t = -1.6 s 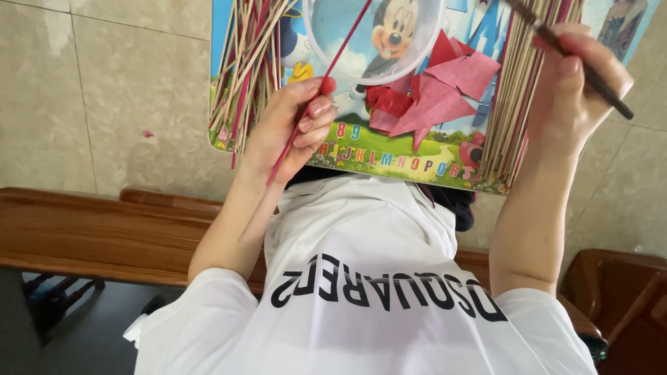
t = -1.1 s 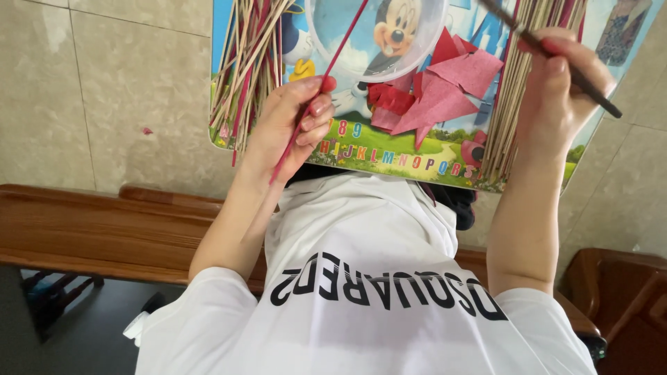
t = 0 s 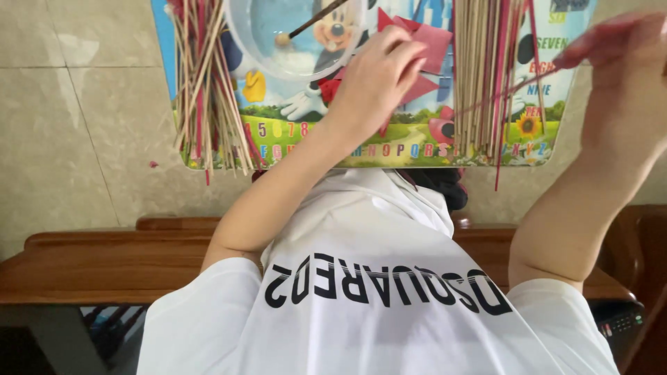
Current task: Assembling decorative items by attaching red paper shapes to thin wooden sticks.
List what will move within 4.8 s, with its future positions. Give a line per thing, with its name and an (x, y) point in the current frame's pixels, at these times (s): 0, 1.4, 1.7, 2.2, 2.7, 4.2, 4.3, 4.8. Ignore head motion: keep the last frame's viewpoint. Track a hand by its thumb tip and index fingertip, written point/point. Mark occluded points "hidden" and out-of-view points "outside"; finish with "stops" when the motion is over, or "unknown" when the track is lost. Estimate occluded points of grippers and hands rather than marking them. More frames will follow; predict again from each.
thin red wooden stick: (542, 75) (491, 63) (501, 55) (543, 48) (530, 91) (507, 68) stops
red paper triangle: hidden (439, 54) (396, 50) (445, 62) (470, 80) (541, 15) (540, 18) (537, 22)
pinkish-red paper triangle: (430, 46) (460, 74) (471, 64) (506, 68) stops
left hand: (424, 66)/(428, 45) (439, 85)/(416, 87) (390, 51)/(379, 45) (410, 101)/(429, 84) (425, 108)/(444, 98) (499, 1)/(515, 13) (504, 7)/(522, 12) (511, 9)/(528, 28)
right hand: (641, 43)/(595, 54) (454, 85)/(455, 66) (476, 67)/(476, 66) (538, 57)/(510, 54) (501, 101)/(496, 107) (504, 95)/(492, 98) stops

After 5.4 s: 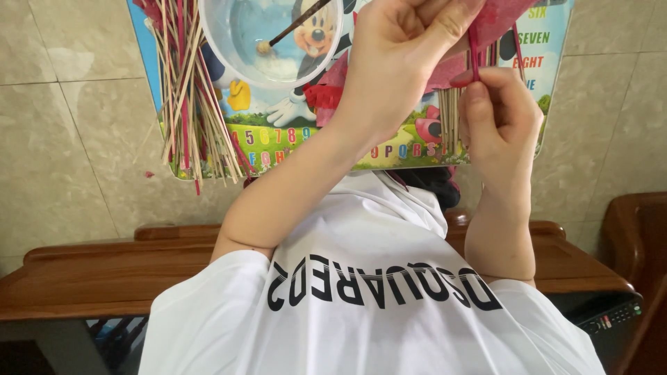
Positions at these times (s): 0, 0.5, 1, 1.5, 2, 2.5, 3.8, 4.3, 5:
thin red wooden stick: (475, 65) (468, 64) (472, 65) (469, 60) (468, 61) (467, 57) (472, 33) (470, 38) (465, 41)
red paper triangle: (500, 17) (489, 17) (498, 21) (487, 20) (489, 21) (488, 19) stops
left hand: outside/(462, 34) outside/(435, 43) outside/(465, 28) outside/(422, 44) outside/(427, 43) outside/(444, 11) outside/(442, 11) (445, 10)/(457, 13) (437, 8)/(456, 2)
right hand: (476, 86)/(466, 87) (472, 88)/(473, 65) (478, 84)/(477, 69) (469, 81)/(474, 61) (470, 80)/(474, 56) (465, 75)/(472, 56) (478, 68)/(478, 43) (474, 76)/(479, 48) (474, 83)/(470, 55)

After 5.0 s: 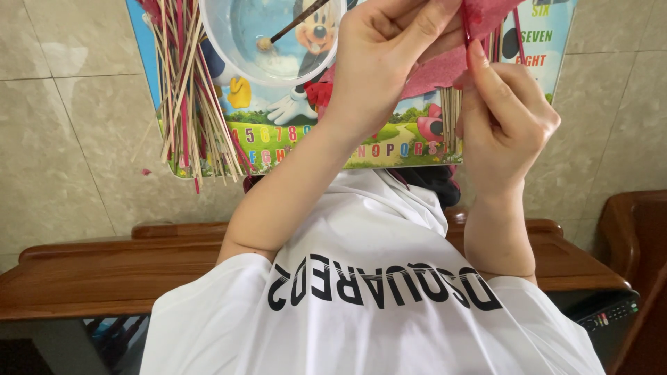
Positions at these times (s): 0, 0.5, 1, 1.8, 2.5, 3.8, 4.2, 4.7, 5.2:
thin red wooden stick: (468, 40) (460, 45) (466, 43) (472, 53) (469, 44) hidden hidden (468, 36) (466, 37)
left hand: (441, 6)/outside outside/(441, 25) (439, 3)/(461, 5) (447, 27)/(459, 1) (448, 19)/(456, 1) (453, 22)/(458, 2) (448, 24)/(455, 4) (423, 1)/(432, 2) outside/(414, 21)
right hand: (475, 82)/(473, 53) (469, 89)/(468, 59) (473, 84)/(473, 55) (474, 71)/(475, 59) (467, 57)/(476, 55) (462, 35)/(475, 46) (466, 36)/(476, 50) (466, 46)/(478, 59) (469, 47)/(475, 56)

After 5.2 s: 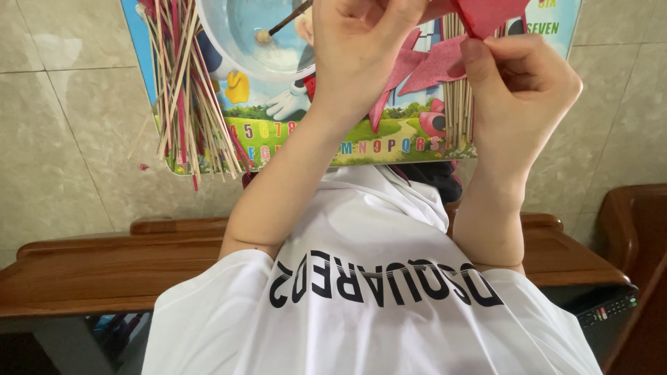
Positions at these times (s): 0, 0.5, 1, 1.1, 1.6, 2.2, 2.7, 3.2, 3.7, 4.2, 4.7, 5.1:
thin red wooden stick: (469, 29) (462, 33) (455, 50) (453, 44) (457, 42) (452, 49) (458, 39) (450, 44) (453, 77) (438, 63) (435, 62) (430, 65)
red paper triangle: (490, 14) (488, 16) (472, 16) (469, 16) (478, 15) (475, 19) (473, 15) (434, 10) (459, 10) (432, 13) (427, 7) outside
left hand: outside/(416, 12) outside outside/(431, 2) outside outside outside (449, 8)/(446, 12) outside (460, 14)/(469, 11) outside outside/(412, 1) outside
right hand: (473, 39)/(478, 48) (465, 45)/(469, 49) (462, 57)/(454, 47) (453, 56)/(453, 47) (457, 52)/(449, 52) (450, 54)/(437, 58) (462, 46)/(452, 51) (442, 58)/(452, 41) (460, 59)/(446, 60) (438, 71)/(431, 70) (433, 74)/(430, 75) (429, 84)/(423, 83)

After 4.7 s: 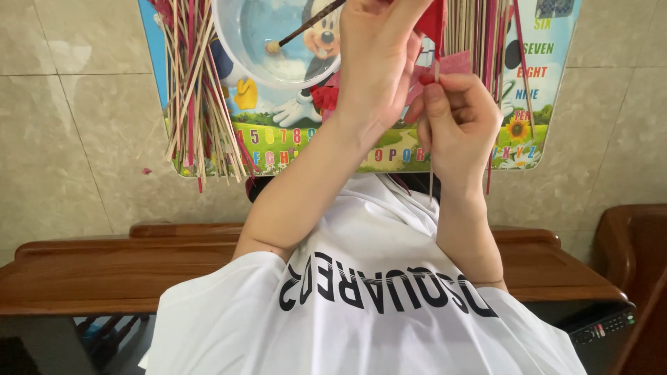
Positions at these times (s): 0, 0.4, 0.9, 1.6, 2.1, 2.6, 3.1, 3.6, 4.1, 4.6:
thin red wooden stick: (437, 73) (431, 76) (440, 75) (436, 93) (447, 78) (438, 88) (427, 109) (428, 144) (442, 103) (434, 113)
red paper triangle: (430, 21) (412, 10) (418, 8) (389, 39) (399, 50) (384, 83) (367, 91) (372, 138) (373, 89) (379, 110)
left hand: outside/(417, 16) outside/(425, 1) outside outside/(423, 14) (425, 24)/(426, 16) (416, 37)/(413, 36) (412, 54)/(407, 57) (405, 98)/(408, 108) (405, 64)/(402, 60) (421, 72)/(408, 76)
right hand: (434, 84)/(432, 86) (430, 94)/(425, 93) (442, 92)/(428, 96) (443, 109)/(422, 112) (444, 94)/(456, 67) (445, 92)/(447, 85) (442, 108)/(424, 97) (436, 129)/(419, 115) (438, 112)/(464, 93) (437, 113)/(439, 110)

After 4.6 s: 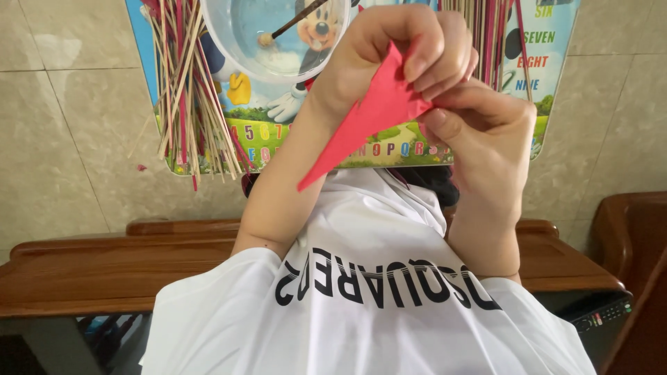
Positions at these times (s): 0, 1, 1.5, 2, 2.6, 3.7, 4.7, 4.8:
thin red wooden stick: (431, 108) (419, 103) (457, 80) (515, 25) (156, 31) (184, 4) (164, 44) (164, 44)
red paper triangle: (375, 106) (370, 84) outside hidden hidden hidden (161, 1) (161, 1)
left hand: (418, 67)/(405, 71) (352, 13)/(375, 24) (324, 14)/outside (422, 121)/(436, 94) (152, 40)/(150, 23) (176, 9)/outside (374, 117)/(377, 96) (380, 118)/(384, 95)
right hand: (435, 108)/(437, 105) (436, 122)/(428, 118) (460, 104)/(440, 106) (549, 15)/(515, 19) (504, 59)/(482, 55) (467, 80)/(449, 78) (468, 46)/(477, 32) (469, 44)/(477, 35)

